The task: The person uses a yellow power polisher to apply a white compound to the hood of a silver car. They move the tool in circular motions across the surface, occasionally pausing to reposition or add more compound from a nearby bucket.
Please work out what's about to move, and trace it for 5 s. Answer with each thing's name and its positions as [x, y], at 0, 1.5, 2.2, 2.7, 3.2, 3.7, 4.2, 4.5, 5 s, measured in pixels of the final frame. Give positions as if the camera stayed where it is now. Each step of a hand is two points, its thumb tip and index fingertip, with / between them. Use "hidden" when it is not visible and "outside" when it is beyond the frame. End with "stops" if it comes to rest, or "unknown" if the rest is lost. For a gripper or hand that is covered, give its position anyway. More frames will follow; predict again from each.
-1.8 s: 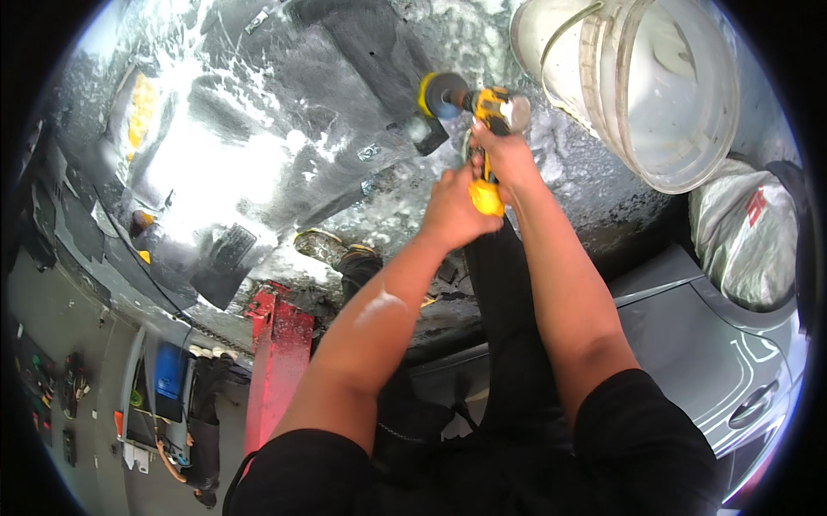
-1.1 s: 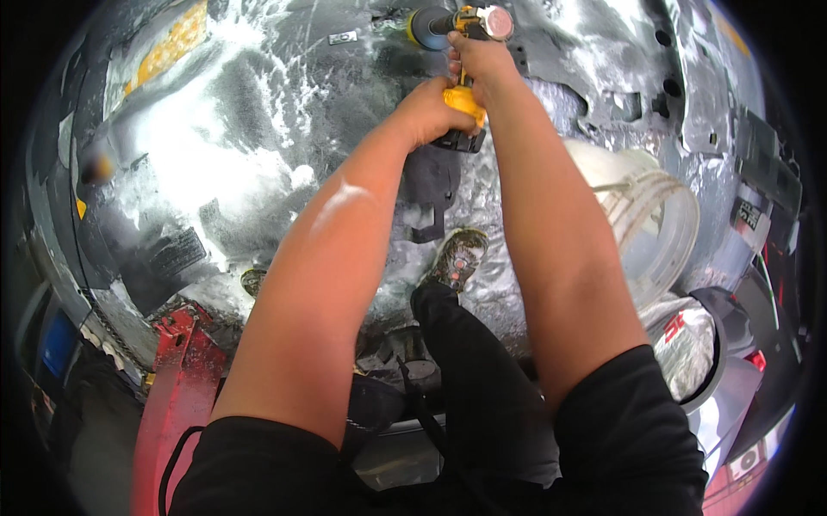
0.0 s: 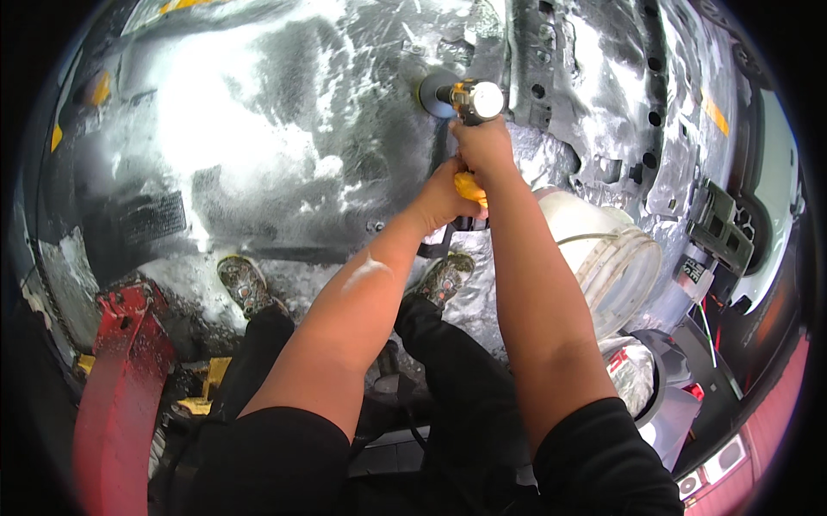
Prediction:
yellow and black cordless drill with round brush: [468, 129] [607, 359] [552, 375] [533, 423] [573, 455] hidden outside outside outside
white plastic bucket: [600, 261] [600, 261] [600, 261] [600, 261] [600, 261] [600, 261] [557, 256] [534, 252] [549, 213]
right hand: [451, 124]/[469, 117] [584, 383]/[619, 329] [538, 394]/[565, 350] [518, 435]/[540, 412] [565, 470]/[589, 433] unknown

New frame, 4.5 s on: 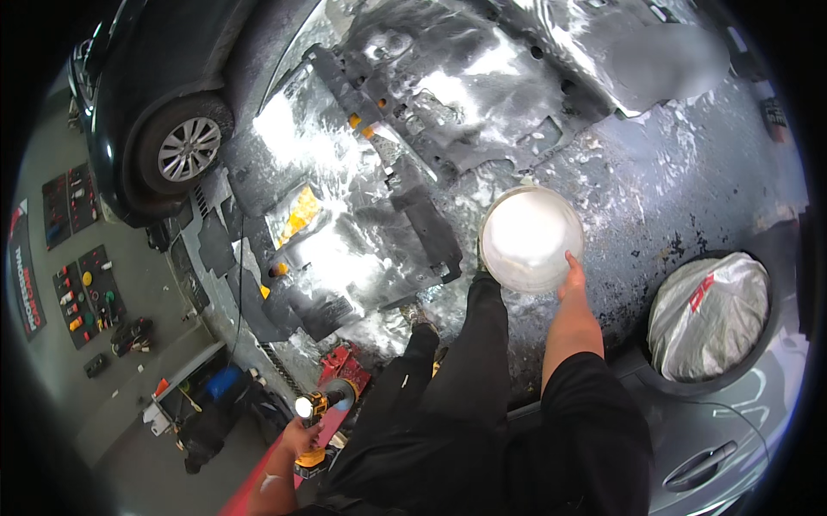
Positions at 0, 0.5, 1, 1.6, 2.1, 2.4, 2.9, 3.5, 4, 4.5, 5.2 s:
yellow and black cordless drill with round brush: [315, 419] [310, 365] [328, 372] [330, 356] [281, 331] [350, 354] [372, 340] [263, 357] [281, 334] [295, 343] [286, 257]
white plastic bucket: [531, 240] [496, 217] [508, 196] [428, 104] [298, 74] [280, 90] [267, 96] [236, 126] [225, 137] [257, 95] [422, 26]
left hand: [322, 426]/[318, 425] [321, 381]/[318, 378] [339, 382]/[336, 377] [334, 355]/[340, 360] [286, 332]/[288, 337] [350, 346]/[361, 350] [369, 335]/[384, 343] [261, 349]/[271, 355] [278, 330]/[291, 339] [296, 337]/[306, 345] [286, 265]/[290, 275]
right hand: [564, 251]/[568, 256] [524, 240]/[543, 231] [531, 210]/[561, 208] [426, 80]/[480, 82] [281, 58]/[324, 47] [256, 75]/[294, 61] [238, 97]/[267, 76] [212, 138]/[229, 101] [197, 143]/[221, 114] [229, 81]/[265, 67] [433, 8]/[458, 26]

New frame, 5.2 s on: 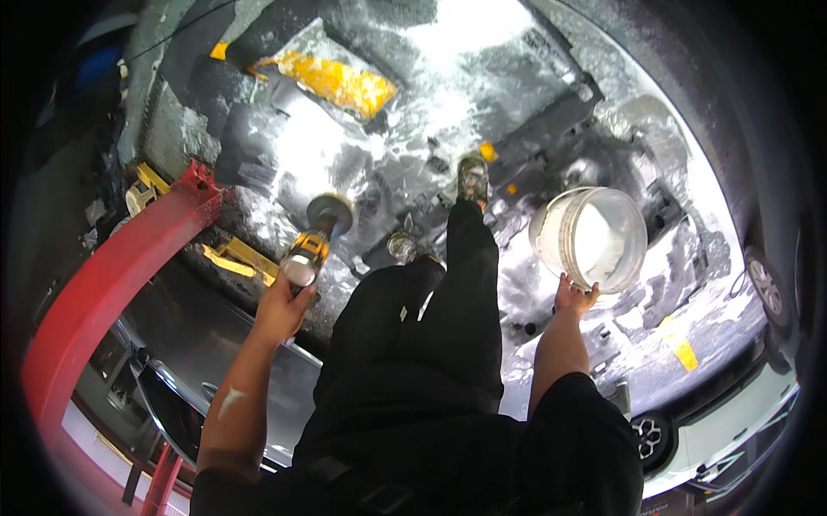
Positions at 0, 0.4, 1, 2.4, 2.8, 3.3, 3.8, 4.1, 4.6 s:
yellow and black cordless drill with round brush: [310, 252] [355, 244] [428, 154] [391, 164] [448, 139] [450, 168] [438, 201] [481, 177] [441, 185]
white plastic bucket: [591, 239] [562, 269] [534, 242] stops
left hand: [312, 289]/[297, 272] [352, 284]/[342, 258] [412, 204]/[384, 175] [375, 152]/[368, 147] [440, 127]/[430, 115] [444, 156]/[438, 140] [438, 185]/[431, 173] [481, 166]/[473, 149] [436, 173]/[427, 160]
right hand: [597, 283]/[580, 277] [538, 274]/[547, 275] [411, 156]/[428, 140] [382, 158]/[391, 139] [431, 132]/[450, 117] [441, 160]/[464, 148] [430, 189]/[455, 177] [467, 167]/[490, 156] [432, 176]/[448, 165]

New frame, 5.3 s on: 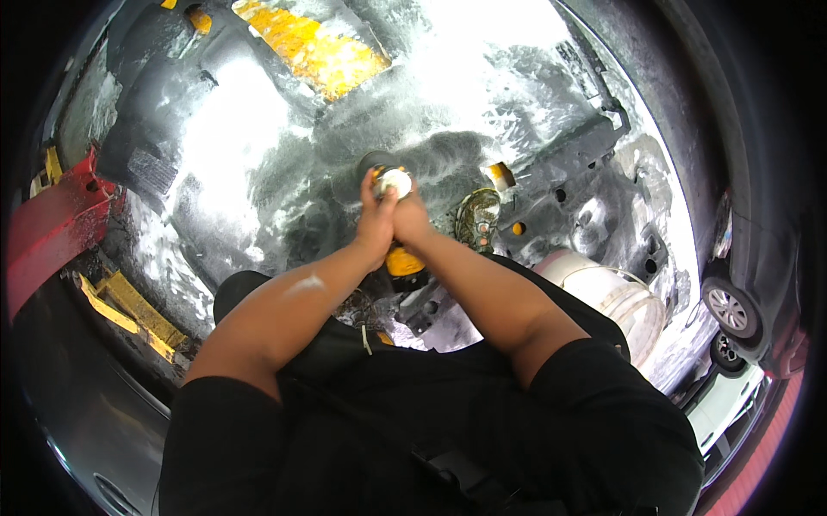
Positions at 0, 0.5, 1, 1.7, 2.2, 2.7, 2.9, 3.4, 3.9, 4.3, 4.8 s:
yellow and black cordless drill with round brush: [394, 209] [394, 188] [417, 138] [354, 164] [462, 134] [419, 30] outside [420, 107] [429, 135] [509, 200] [580, 185]
left hand: [392, 186]/[372, 172] [386, 170]/[363, 157] [411, 113]/[390, 102] [342, 138]/[326, 133] [333, 103]/[304, 81] [284, 126]/[250, 118] [289, 125]/[255, 116] [281, 130]/[247, 121] [432, 136]/[418, 121] [522, 195]/[513, 172] [595, 192]/[581, 161]
right hand: [381, 194]/[403, 172] [378, 178]/[395, 161] [402, 123]/[428, 106] [337, 145]/[360, 124] [446, 131]/[456, 121] [404, 29]/[411, 25] outside [409, 107]/[421, 100] [412, 122]/[448, 120] [503, 185]/[530, 199] [578, 176]/[577, 174]

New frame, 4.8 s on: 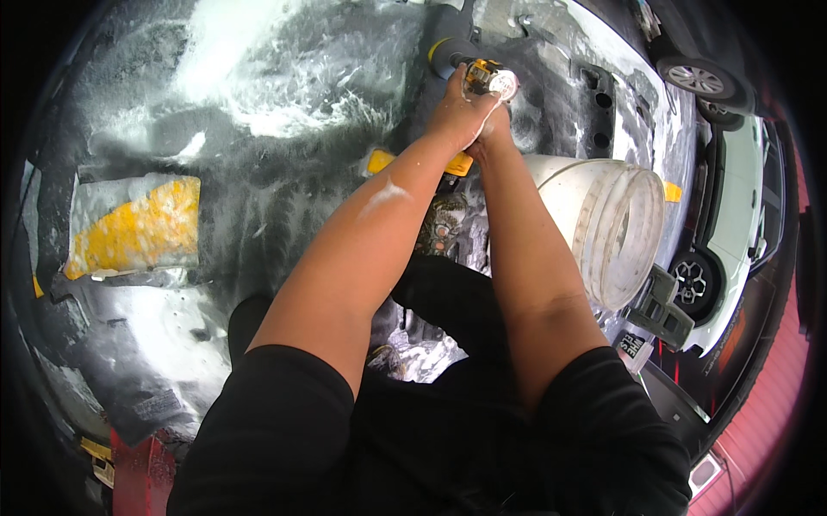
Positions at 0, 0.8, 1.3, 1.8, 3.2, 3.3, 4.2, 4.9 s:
yellow and black cordless drill with round brush: [473, 101] [420, 102] [399, 125] [390, 30] [158, 126] [158, 118] [180, 82] [299, 45]
left hand: [494, 100]/[454, 73] [429, 91]/[399, 80] [394, 112]/[367, 107] [393, 11]/[353, 25] [148, 106]/[173, 104] [145, 100]/[172, 98] [171, 58]/[190, 69] [289, 8]/[295, 30]
right hand: [463, 92]/[461, 89] [402, 101]/[415, 84] [380, 136]/[388, 106] [378, 44]/[378, 46] [149, 117]/[203, 83] [147, 111]/[201, 79] [170, 68]/[220, 52] [281, 25]/[327, 21]

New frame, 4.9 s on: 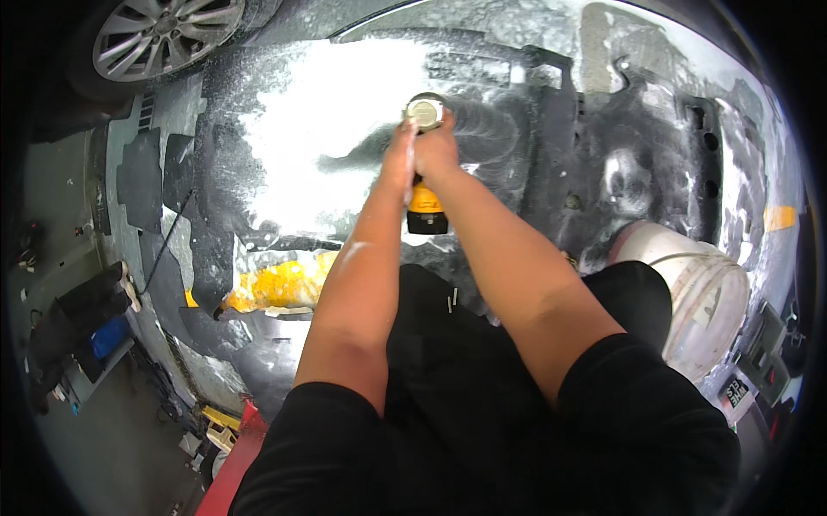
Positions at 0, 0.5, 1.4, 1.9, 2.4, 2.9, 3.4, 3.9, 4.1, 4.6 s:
yellow and black cordless drill with round brush: [425, 146] [347, 142] [374, 83] [554, 94] [428, 69] [384, 67] [385, 79] [391, 121] [422, 149] [349, 151]
left hand: [406, 119]/[417, 125] [328, 122]/[353, 127] [359, 59]/[380, 68] [553, 66]/[546, 72] [415, 38]/[426, 50] [366, 41]/[382, 53] [364, 50]/[378, 61] [378, 92]/[387, 100] [413, 123]/[409, 123] [323, 135]/[344, 134]
right hand: [404, 130]/[443, 113] [332, 132]/[377, 112] [357, 70]/[399, 57] [535, 67]/[572, 78] [409, 49]/[454, 41] [365, 53]/[416, 42] [367, 62]/[412, 46] [376, 101]/[405, 97] [400, 133]/[431, 121] [329, 142]/[364, 118]

